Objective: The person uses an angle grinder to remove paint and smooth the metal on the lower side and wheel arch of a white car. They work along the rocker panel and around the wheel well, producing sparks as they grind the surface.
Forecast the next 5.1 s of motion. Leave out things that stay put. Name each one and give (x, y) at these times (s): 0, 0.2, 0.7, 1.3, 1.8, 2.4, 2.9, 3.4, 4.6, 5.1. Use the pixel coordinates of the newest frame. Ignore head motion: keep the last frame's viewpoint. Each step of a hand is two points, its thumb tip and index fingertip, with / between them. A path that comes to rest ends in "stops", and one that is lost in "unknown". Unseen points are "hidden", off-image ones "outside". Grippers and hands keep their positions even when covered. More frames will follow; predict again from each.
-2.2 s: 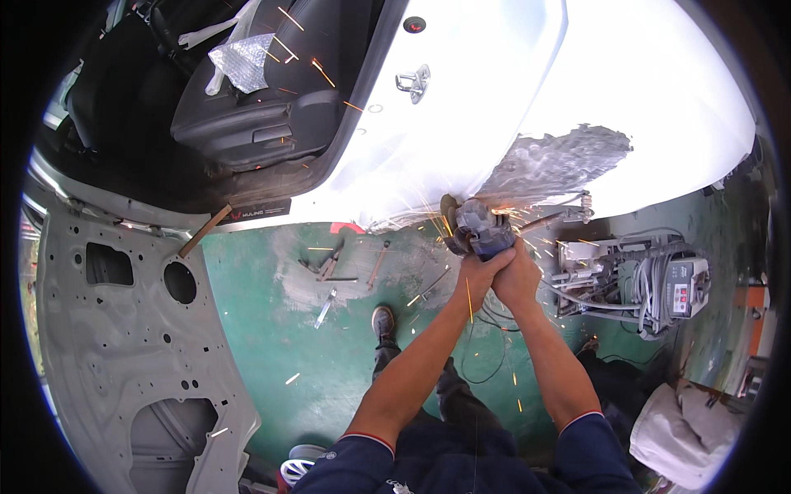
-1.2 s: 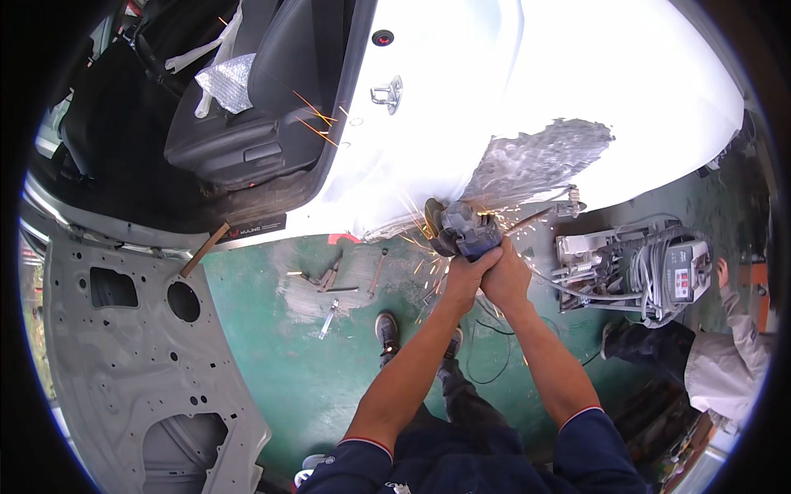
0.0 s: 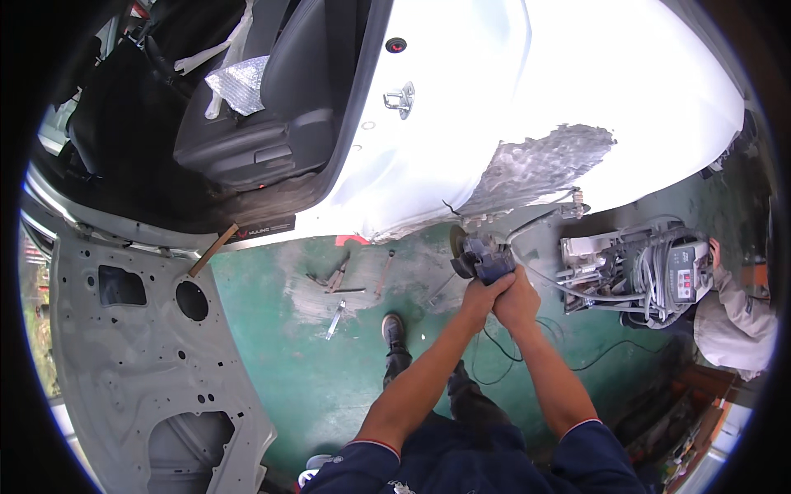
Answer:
blue angle grinder: (487, 258) (479, 272) (475, 245) (483, 235) (485, 235) (484, 233) (481, 230) (479, 228) (478, 230) (466, 322)
left hand: (509, 275)/(508, 273) (500, 290)/(497, 287) (501, 267)/(499, 261) (508, 258)/(507, 254) (509, 257)/(509, 255) (509, 256)/(506, 253) (507, 253)/(504, 248) (504, 251)/(503, 247) (500, 254)/(501, 252) (483, 342)/(485, 341)
right hand: (495, 284)/(510, 274) (485, 298)/(502, 286) (487, 276)/(503, 263) (490, 267)/(509, 252) (492, 265)/(510, 254) (491, 265)/(510, 253) (491, 262)/(509, 250) (486, 260)/(506, 250) (488, 263)/(506, 252) (471, 345)/(487, 343)

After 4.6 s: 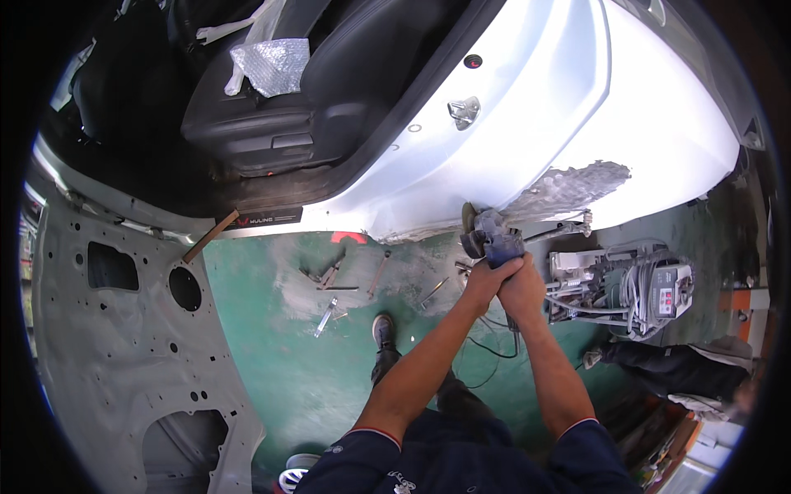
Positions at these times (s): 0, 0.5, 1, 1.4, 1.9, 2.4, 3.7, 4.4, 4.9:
blue angle grinder: (497, 240) (476, 324) (487, 374) (516, 435) (471, 434) (469, 439) (462, 424) (458, 405) (452, 372)
cigarette: hidden hidden hidden hidden hidden (229, 470) (275, 315) (301, 308) outside
left hand: (518, 263)/(516, 261) (493, 343)/(492, 343) (453, 395)/(446, 383) outside unknown
right hand: (503, 270)/(520, 261) (480, 346)/(494, 345) (466, 387)/(485, 388) (498, 437)/(501, 432) (454, 430)/(452, 427) (457, 433)/(451, 429) (449, 418)/(445, 413) (443, 399)/(439, 394) (436, 372)/(433, 365)

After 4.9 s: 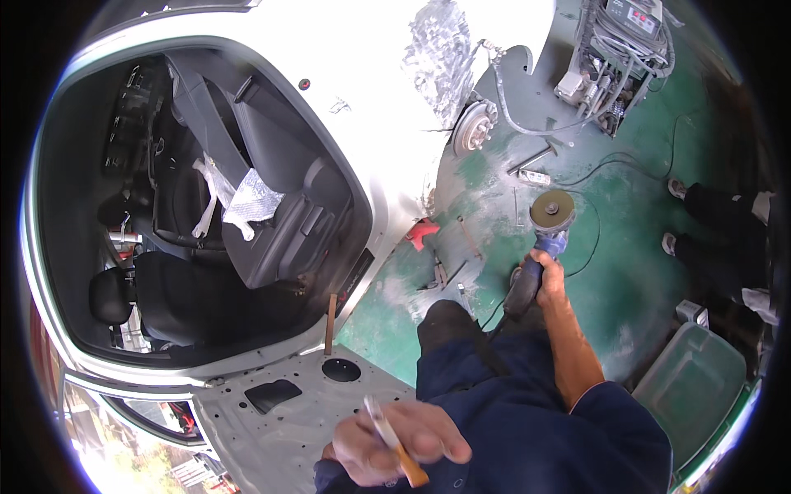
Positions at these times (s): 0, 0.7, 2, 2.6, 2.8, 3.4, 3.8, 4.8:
blue angle grinder: (549, 242) (505, 243) (453, 190) (453, 225) (451, 227) (448, 200) (449, 190) (447, 190)
cigarette: (394, 442) (235, 413) hidden hidden hidden hidden hidden hidden
left hand: (390, 484)/(385, 458) (226, 448)/(217, 443) (459, 206)/(454, 205) (454, 236)/(449, 241) (452, 242)/(449, 241) (454, 212)/(449, 211) (453, 200)/(450, 201) (450, 200)/(447, 203)
right hand: (534, 253)/(534, 251) (487, 250)/(486, 252) (444, 209)/(454, 207) (440, 240)/(450, 240) (436, 241)/(446, 241) (438, 217)/(451, 216) (438, 208)/(451, 206) (437, 211)/(452, 207)

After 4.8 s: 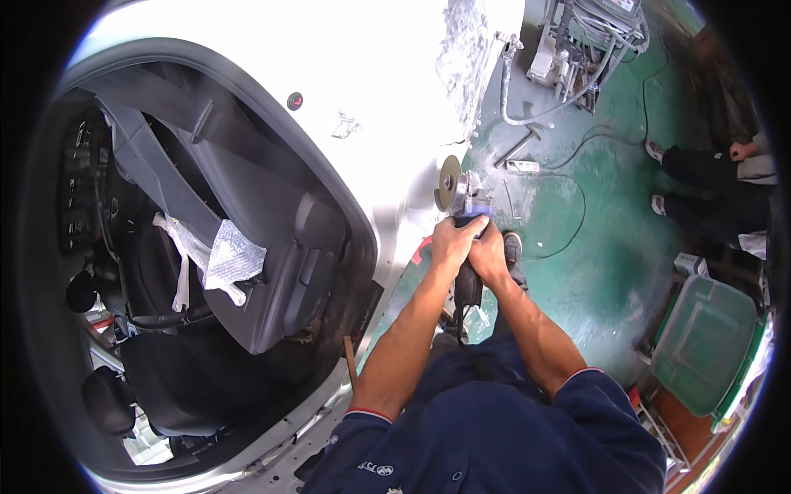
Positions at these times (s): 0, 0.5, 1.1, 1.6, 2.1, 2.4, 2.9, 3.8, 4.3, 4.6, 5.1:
blue angle grinder: (470, 206) (468, 196) (468, 195) (469, 196) (469, 194) (468, 195) (467, 197) (466, 197) (467, 197) (468, 196) (473, 237)
left hand: (480, 219)/(472, 222) (476, 208)/(468, 211) (478, 206)/(472, 209) (478, 206)/(473, 207) (478, 205)/(473, 204) (477, 206)/(471, 206) (477, 207)/(472, 205) (475, 207)/(472, 206) (475, 206)/(471, 204) (476, 204)/(473, 200) (482, 250)/(476, 250)
right hand: (463, 233)/(475, 223) (458, 220)/(473, 211) stops

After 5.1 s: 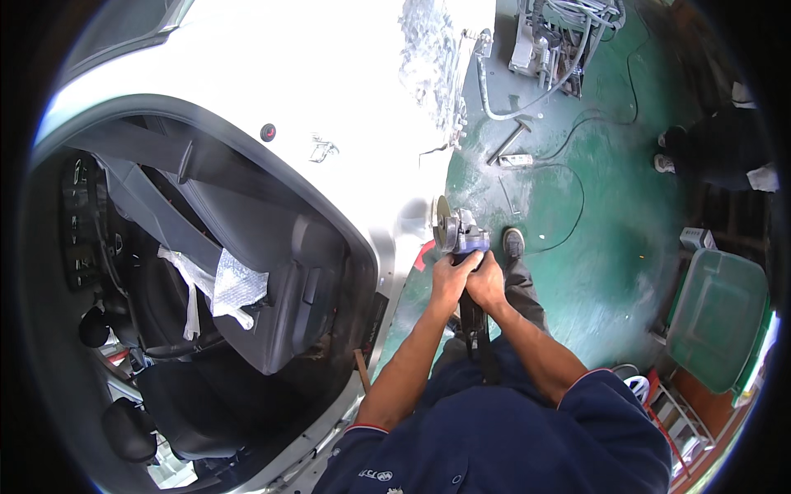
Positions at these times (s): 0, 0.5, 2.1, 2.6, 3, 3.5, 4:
blue angle grinder: (467, 241) (463, 238) (455, 204) stops
left hand: (477, 253)/(472, 253) (474, 251)/(467, 251) (465, 216)/(460, 217) stops
right hand: (462, 260)/(479, 258) (456, 262)/(473, 255) (447, 228)/(466, 223) stops

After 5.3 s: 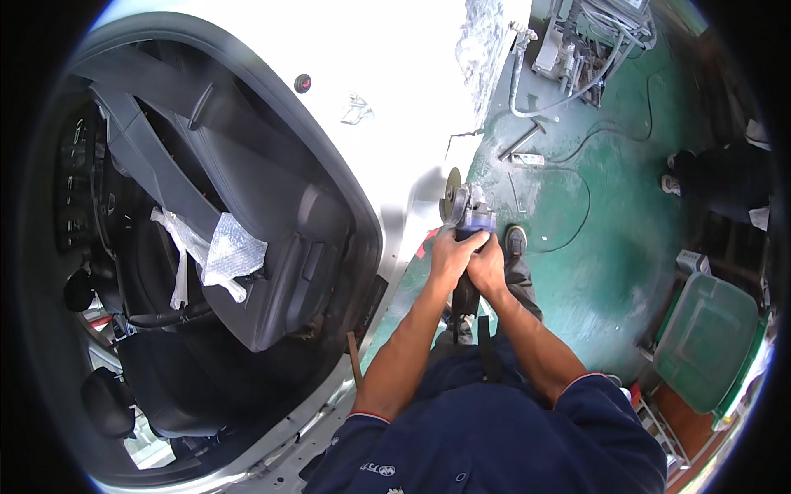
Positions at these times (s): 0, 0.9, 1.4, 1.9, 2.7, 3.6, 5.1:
left hand: (483, 233)/(475, 232) (478, 220)/(470, 221) (478, 219)/(473, 216) (479, 217)/(473, 218) (474, 230)/(470, 229) (476, 228)/(468, 230) (473, 226)/(469, 224)
right hand: (462, 244)/(478, 237) (458, 227)/(475, 224) (458, 229)/(475, 225) (456, 227)/(475, 225) (456, 238)/(472, 236) stops

